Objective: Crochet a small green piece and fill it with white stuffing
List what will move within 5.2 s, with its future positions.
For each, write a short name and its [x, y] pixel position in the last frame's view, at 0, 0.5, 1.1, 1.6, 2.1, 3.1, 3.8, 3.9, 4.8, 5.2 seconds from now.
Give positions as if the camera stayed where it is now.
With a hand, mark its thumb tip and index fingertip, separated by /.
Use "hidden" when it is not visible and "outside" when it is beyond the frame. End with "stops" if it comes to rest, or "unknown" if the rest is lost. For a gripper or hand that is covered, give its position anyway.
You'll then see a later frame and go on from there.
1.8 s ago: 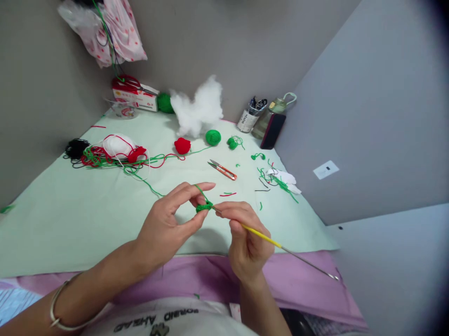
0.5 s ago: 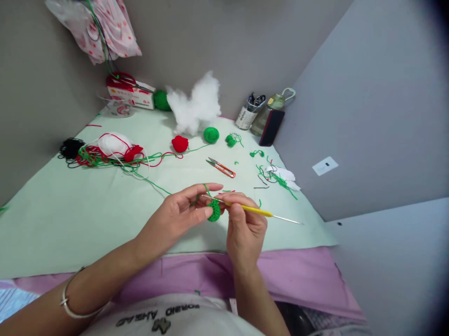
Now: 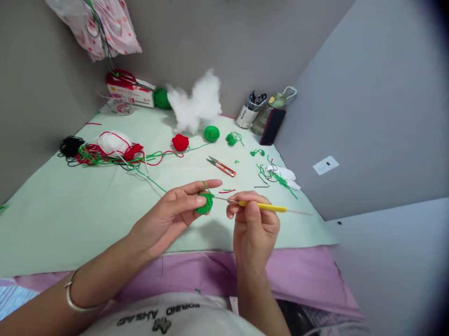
yellow-handled crochet hook: [261, 206] [244, 196] [238, 186] [235, 189] [249, 189] [223, 245] [249, 210] [250, 206] [237, 242] [254, 231]
small green crochet piece: [205, 204] [212, 211] [210, 199] [202, 200] [207, 200] [201, 195] [200, 197] [202, 199] [212, 209] [208, 204]
left hand: [212, 197]/[220, 185] [218, 216]/[222, 187] [216, 201]/[220, 189] [206, 202]/[212, 189] [210, 198]/[216, 180] [209, 195]/[211, 174] [206, 196]/[206, 178] [208, 199]/[208, 180] [218, 205]/[217, 183] [217, 204]/[213, 176]
right hand: [247, 200]/[236, 199] [237, 191]/[227, 195] [234, 182]/[224, 187] [229, 184]/[220, 190] [242, 186]/[232, 192] [212, 215]/[200, 211] [227, 204]/[217, 201] [229, 202]/[219, 201] [219, 216]/[215, 207] [229, 216]/[222, 208]

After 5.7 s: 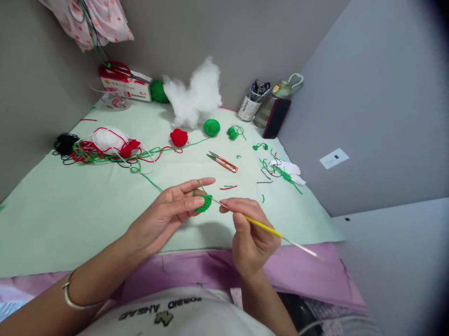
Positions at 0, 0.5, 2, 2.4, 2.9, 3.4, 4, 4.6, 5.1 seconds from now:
yellow-handled crochet hook: [259, 224] [255, 210] [264, 208] [259, 198] [265, 208] [251, 255] [246, 235] [243, 245] [262, 223]
small green crochet piece: [203, 203] [213, 209] [206, 208] [208, 210] [206, 207] [203, 203] [202, 206] [210, 208] [209, 206]
left hand: [209, 197]/[214, 181] [218, 204]/[226, 188] [209, 207]/[218, 187] [210, 204]/[219, 188] [213, 205]/[219, 186] [211, 203]/[215, 182] [208, 204]/[218, 179] [216, 204]/[216, 176] [215, 200]/[216, 176]
right hand: [234, 212]/[225, 207] [235, 202]/[226, 201] [244, 204]/[231, 204] [248, 195]/[235, 199] [246, 204]/[232, 205] [222, 226]/[213, 218] [219, 216]/[213, 208] [222, 216]/[214, 209] [240, 211]/[229, 207]

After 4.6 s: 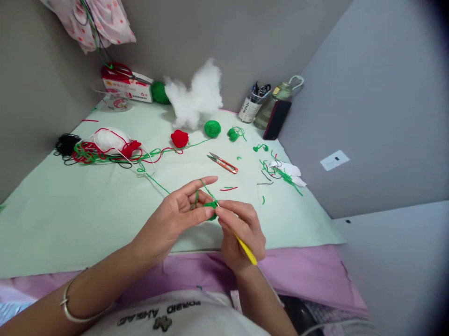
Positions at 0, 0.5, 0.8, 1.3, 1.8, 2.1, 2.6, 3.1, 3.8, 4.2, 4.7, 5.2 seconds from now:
yellow-handled crochet hook: [245, 248] [263, 225] [265, 217] [256, 197] [267, 208] [269, 214] [258, 196] [265, 204] [259, 198] [265, 213] [244, 256] [245, 238]
small green crochet piece: [211, 210] [210, 208] [212, 210] [213, 209] [210, 209] [210, 208] [212, 211] [209, 210] [210, 211] [207, 210] [203, 204] [201, 203]
left hand: [218, 206]/[217, 178] [217, 202]/[217, 178] [217, 205]/[221, 185] [216, 207]/[220, 185] [215, 209]/[219, 189] [213, 207]/[218, 189] [214, 208]/[221, 191] [211, 209]/[219, 191] [212, 206]/[220, 190] [208, 210]/[218, 192] [200, 205]/[215, 196] [201, 203]/[214, 187]
right hand: [223, 218]/[215, 211] [241, 214]/[231, 209] [243, 208]/[231, 207] [248, 191]/[237, 199] [249, 205]/[236, 207] [247, 209]/[233, 211] [249, 192]/[238, 202] [249, 201]/[236, 206] [247, 196]/[235, 202] [243, 210]/[230, 211] [222, 222]/[210, 220] [218, 216]/[206, 217]

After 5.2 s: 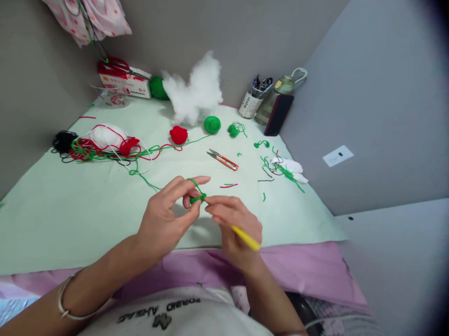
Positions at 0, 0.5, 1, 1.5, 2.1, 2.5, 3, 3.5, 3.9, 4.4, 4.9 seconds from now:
yellow-handled crochet hook: [243, 235] [254, 221] [248, 235] [244, 234] [232, 235] [233, 235] [249, 229] [254, 204] [251, 199] [249, 222] [254, 195]
small green crochet piece: [198, 200] [202, 196] [199, 190] [194, 187] [191, 187] [192, 193] [201, 203] [208, 211] [205, 203] stops
left hand: [198, 200]/[212, 183] [202, 198]/[212, 178] [197, 191]/[210, 176] [193, 189]/[206, 175] [191, 189]/[206, 175] [194, 193]/[201, 168] [206, 196]/[209, 173] [212, 210]/[221, 182] [211, 200]/[211, 171] [211, 195]/[218, 183] [206, 188]/[218, 183]
right hand: [215, 213]/[202, 214] [225, 210]/[213, 211] [220, 210]/[208, 207] [217, 209]/[203, 206] [209, 208]/[197, 204] [211, 207]/[196, 205] [219, 210]/[207, 203] [230, 201]/[218, 204] [228, 195]/[218, 195] [226, 204]/[215, 198] [236, 189]/[223, 193]

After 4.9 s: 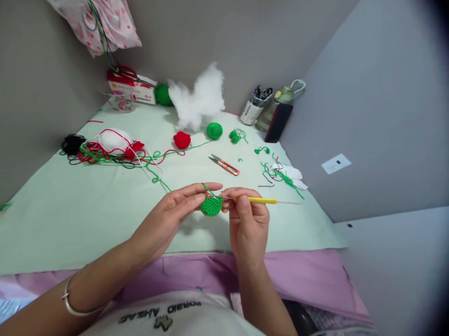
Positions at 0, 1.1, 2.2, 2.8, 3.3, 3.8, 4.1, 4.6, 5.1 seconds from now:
yellow-handled crochet hook: [257, 200] [228, 255] [258, 206] [261, 200] [256, 259] [254, 267] [270, 232] [258, 255] [252, 241]
small green crochet piece: [211, 205] [213, 205] [212, 212] [204, 208] [203, 205] [203, 206] [203, 208] [200, 206] [200, 202]
left hand: [211, 192]/[222, 188] [217, 202]/[217, 181] [215, 203]/[224, 186] [212, 209]/[218, 185] [206, 206]/[214, 186] [213, 209]/[218, 188] [213, 207]/[217, 186] [206, 207]/[213, 196] [202, 202]/[216, 185]
right hand: [240, 194]/[227, 198] [213, 216]/[202, 212] [237, 200]/[226, 202] [243, 199]/[231, 204] [226, 229]/[213, 222] [223, 230]/[211, 222] [241, 219]/[227, 215] [225, 229]/[213, 221] [222, 220]/[209, 217]

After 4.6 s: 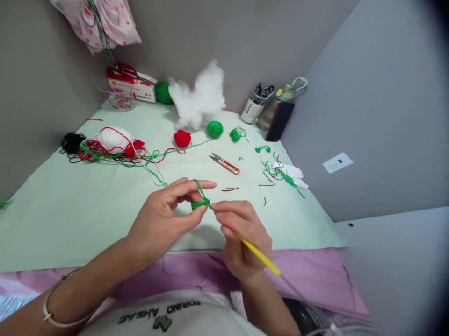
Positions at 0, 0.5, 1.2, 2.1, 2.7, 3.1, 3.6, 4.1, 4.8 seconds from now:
yellow-handled crochet hook: [258, 254] [252, 240] [250, 234] [255, 214] [235, 239] [263, 201] [252, 192] [256, 117] [275, 108]
small green crochet piece: [200, 204] [199, 200] [207, 208] [209, 212] [208, 214] [203, 211] [202, 204] [202, 189] [174, 130]
left hand: [205, 206]/[213, 194] [202, 200]/[215, 183] [211, 198]/[217, 180] [212, 204]/[223, 183] [216, 207]/[212, 171] [209, 198]/[221, 185] [215, 195]/[221, 176] [216, 176]/[205, 176] [175, 126]/[172, 124]
right hand: [225, 228]/[212, 220] [222, 219]/[209, 215] [226, 214]/[215, 207] [230, 204]/[220, 204] [214, 211]/[206, 203] [249, 196]/[237, 200] [226, 189]/[215, 190] [242, 111]/[233, 113] [271, 106]/[265, 107]

